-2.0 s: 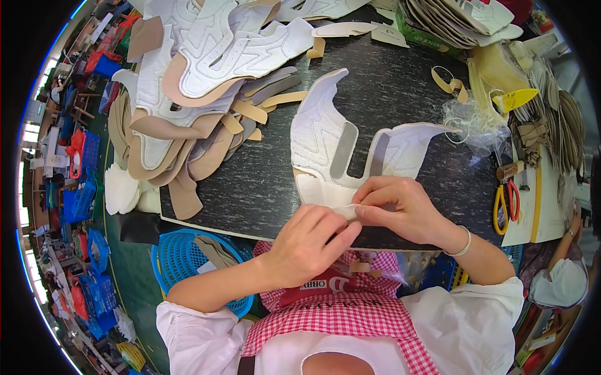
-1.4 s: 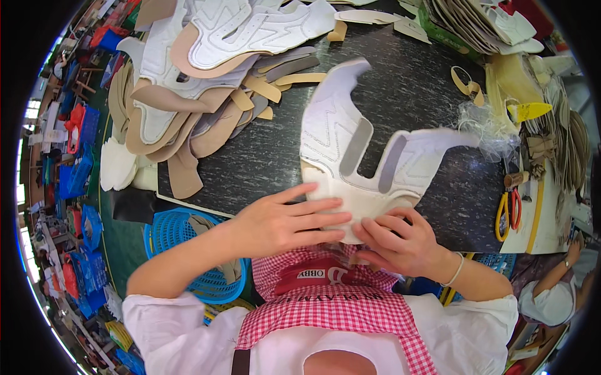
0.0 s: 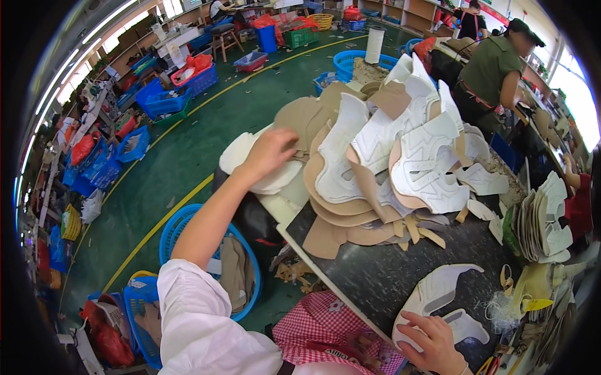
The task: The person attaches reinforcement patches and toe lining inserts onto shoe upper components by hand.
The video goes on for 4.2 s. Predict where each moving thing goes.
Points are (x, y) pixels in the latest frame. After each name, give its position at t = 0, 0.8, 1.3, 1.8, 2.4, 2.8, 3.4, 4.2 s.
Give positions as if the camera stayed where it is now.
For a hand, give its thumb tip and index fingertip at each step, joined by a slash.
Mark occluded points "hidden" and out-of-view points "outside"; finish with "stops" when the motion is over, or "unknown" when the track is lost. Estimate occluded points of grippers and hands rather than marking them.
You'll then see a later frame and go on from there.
white shoe upper with pointed ends: (427, 314) (456, 309) (456, 309) (432, 306) (427, 308) (433, 309) (450, 307) hidden
tan crescent toe patch: (296, 117) (225, 65) (401, 331) (404, 328) (397, 330) (408, 329) (433, 332) hidden
stack of tan and white shoe uppers: (543, 220) (543, 220) (543, 220) (543, 220) (543, 220) (543, 220) (546, 223) outside
left hand: (293, 150)/(296, 141) (214, 104)/(223, 95) (403, 309)/(419, 277) (404, 300)/(423, 283) (396, 310)/(424, 296) (367, 330)/(411, 316) (410, 325)/(430, 327) (441, 342)/(451, 321)
right hand: (403, 343)/(403, 326) (296, 106)/(276, 130) (409, 354)/(415, 342) (420, 341)/(427, 337) (378, 362)/(396, 324) (436, 359)/(454, 341) (516, 245)/(534, 217) (482, 348)/(501, 268)

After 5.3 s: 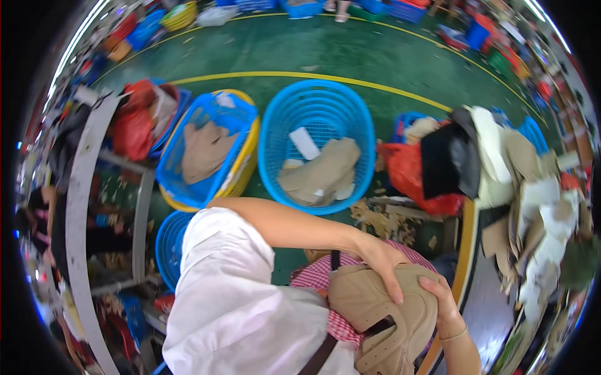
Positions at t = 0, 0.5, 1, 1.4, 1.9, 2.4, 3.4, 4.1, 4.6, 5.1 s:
stack of tan and white shoe uppers: (383, 314) (217, 132) (219, 150) stops
white shoe upper with tan edge: (531, 255) (531, 255) (531, 255) (539, 259) (472, 335) (500, 325) (498, 331) (477, 327) (474, 320) (473, 318)
left hand: (389, 306)/(414, 267) (183, 158)/(195, 150) (285, 147)/(277, 132) (490, 274)/(513, 277) (495, 268)/(502, 269) (495, 302)/(498, 304) (514, 294)/(521, 290) (479, 316)/(488, 315) (477, 310)/(487, 312) (497, 283)/(504, 286)
right hand: (415, 282)/(405, 270) (449, 244)/(452, 228) (480, 264)/(482, 256) (539, 271)/(538, 270) (439, 340)/(457, 322) (492, 328)/(498, 317) (445, 349)/(450, 351) (477, 332)/(474, 335) (473, 368)/(479, 364) (454, 337)/(465, 329)

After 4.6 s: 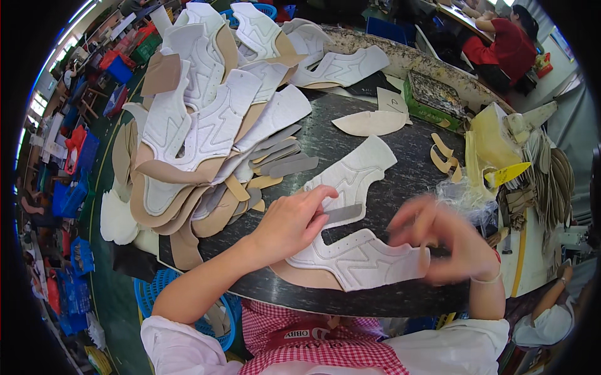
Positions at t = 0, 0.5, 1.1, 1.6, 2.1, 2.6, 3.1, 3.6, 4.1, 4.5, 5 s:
white shoe upper with tan edge: (329, 236) (323, 240) (326, 242) (326, 242) (333, 241) (337, 244) (337, 243) (348, 234) stops
grey reinforcement strip: (344, 214) (336, 222) (337, 230) stops
grey reinforcement strip: hidden (300, 163) (324, 313) (292, 306) (362, 258) (346, 263) stops
cream crescent pieces: (369, 123) (369, 123) (369, 123) (369, 123) (369, 123) (365, 119) (450, 96) (455, 99) (463, 103) stops
white toe lining insert: hidden hidden hidden hidden hidden hidden hidden (110, 227) (113, 225) (282, 222) (294, 254)
left hand: (322, 218)/(333, 195) (289, 174)/(295, 160) (332, 301)/(340, 276) (302, 289)/(288, 254) (340, 274)/(352, 251) (328, 270)/(325, 260) (310, 302)/(320, 275) (185, 253)/(178, 244) (89, 240)/(87, 225) (218, 252)/(174, 224) (255, 249)/(265, 233)
right hand: (411, 263)/(411, 253) (347, 270)/(341, 251) (346, 291)/(354, 286) (355, 351)/(337, 320) (367, 258)/(379, 256) (387, 133)/(379, 119) (460, 109)/(460, 101) (428, 121)/(420, 98) (332, 273)/(315, 265) (295, 282)/(304, 282) (305, 282)/(300, 275)

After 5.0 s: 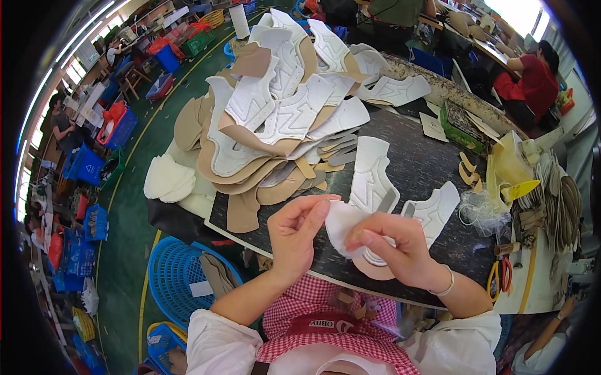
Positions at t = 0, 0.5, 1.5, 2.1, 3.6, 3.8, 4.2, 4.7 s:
white shoe upper with tan edge: (394, 216) (394, 216) (386, 231) (384, 229) (383, 237) (383, 238) (379, 243) (384, 241)
white toe lining insert: (346, 225) (366, 255) (364, 260) (362, 246) (364, 252) (367, 260) (367, 264) (366, 265)
left hand: (321, 209)/(331, 198) (366, 248)/(361, 206) (348, 227)/(358, 200) (358, 281)/(371, 265) (358, 275)/(369, 259) (356, 275)/(368, 256) (334, 280)/(355, 265) (322, 282)/(347, 259)
right hand: (361, 239)/(354, 238) (399, 265)/(401, 264) (378, 283)/(383, 269) (381, 263)/(381, 264) (372, 277)/(377, 269) (373, 275)/(377, 269) (369, 293)/(369, 279) (372, 304)/(359, 286)

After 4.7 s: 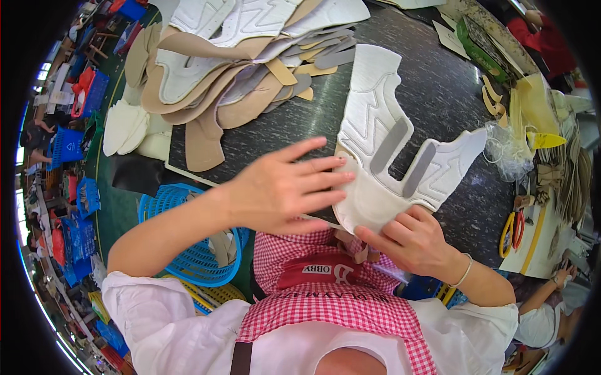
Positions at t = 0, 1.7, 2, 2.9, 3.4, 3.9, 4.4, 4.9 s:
white shoe upper with tan edge: (393, 173) (405, 169) (405, 169) (394, 167) (391, 164) (391, 173) (520, 45) (503, 36)
white toe lining insert: (368, 202) (386, 206) (386, 206) hidden hidden hidden hidden hidden
tan crescent toe patch: hidden (136, 68) (341, 201) (362, 211) (366, 212) (360, 207) (433, 116) (485, 31)
white shoe upper with tan edge: (227, 21) (227, 21) (227, 21) (227, 21) (227, 21) (227, 21) (227, 21) outside
left hand: (315, 224)/(345, 196) (99, 139)/(105, 121) (334, 253)/(343, 237) (328, 179)/(340, 135) (334, 183)/(346, 168) (319, 168)/(334, 117) (296, 143)/(305, 116) (315, 15)/outside
right hand: (376, 251)/(360, 230) (446, 61)/(448, 41) (383, 244)/(361, 224) (407, 208)/(414, 193) (399, 231)/(404, 203) (373, 254)/(352, 234) (498, 51)/(494, 39) (477, 50)/outside

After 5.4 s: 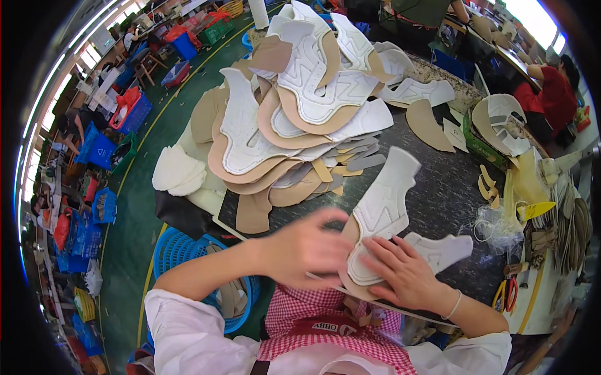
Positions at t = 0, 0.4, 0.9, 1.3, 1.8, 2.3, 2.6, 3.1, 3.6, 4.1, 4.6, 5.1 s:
white shoe upper with tan edge: (390, 234) (396, 243) (396, 236) (396, 236) (391, 239) (389, 242) (399, 234) (399, 234) (399, 234) (402, 239) (394, 221) (400, 218)
grey reinforcement strip: hidden (353, 191) (393, 285) (413, 292) (405, 256) (395, 262) (401, 257) (414, 244) stops
grey reinforcement strip: hidden hidden hidden hidden hidden hidden (367, 238) (380, 276) (410, 265) (415, 226) (387, 216) (387, 216)
left hand: (333, 266)/(339, 260) (340, 198)/(363, 188) (384, 303)/(393, 276) (397, 302)/(412, 276) (383, 270)/(392, 260) (301, 187)/(301, 173) (320, 235)/(330, 226) (386, 293)/(397, 269) (388, 283)/(400, 257) (373, 239)/(383, 231) (362, 299)/(373, 264) (184, 185)/(183, 174)
right hand: (373, 295)/(365, 259) (387, 267)/(392, 230) (396, 280)/(403, 286) (404, 306)/(409, 294) (411, 257)/(420, 258) (404, 268)/(408, 260) (391, 258)/(386, 255) (399, 284)/(406, 285) (409, 277)/(424, 265) (421, 231)/(426, 220) (405, 273)/(387, 264) (402, 266)/(396, 253)

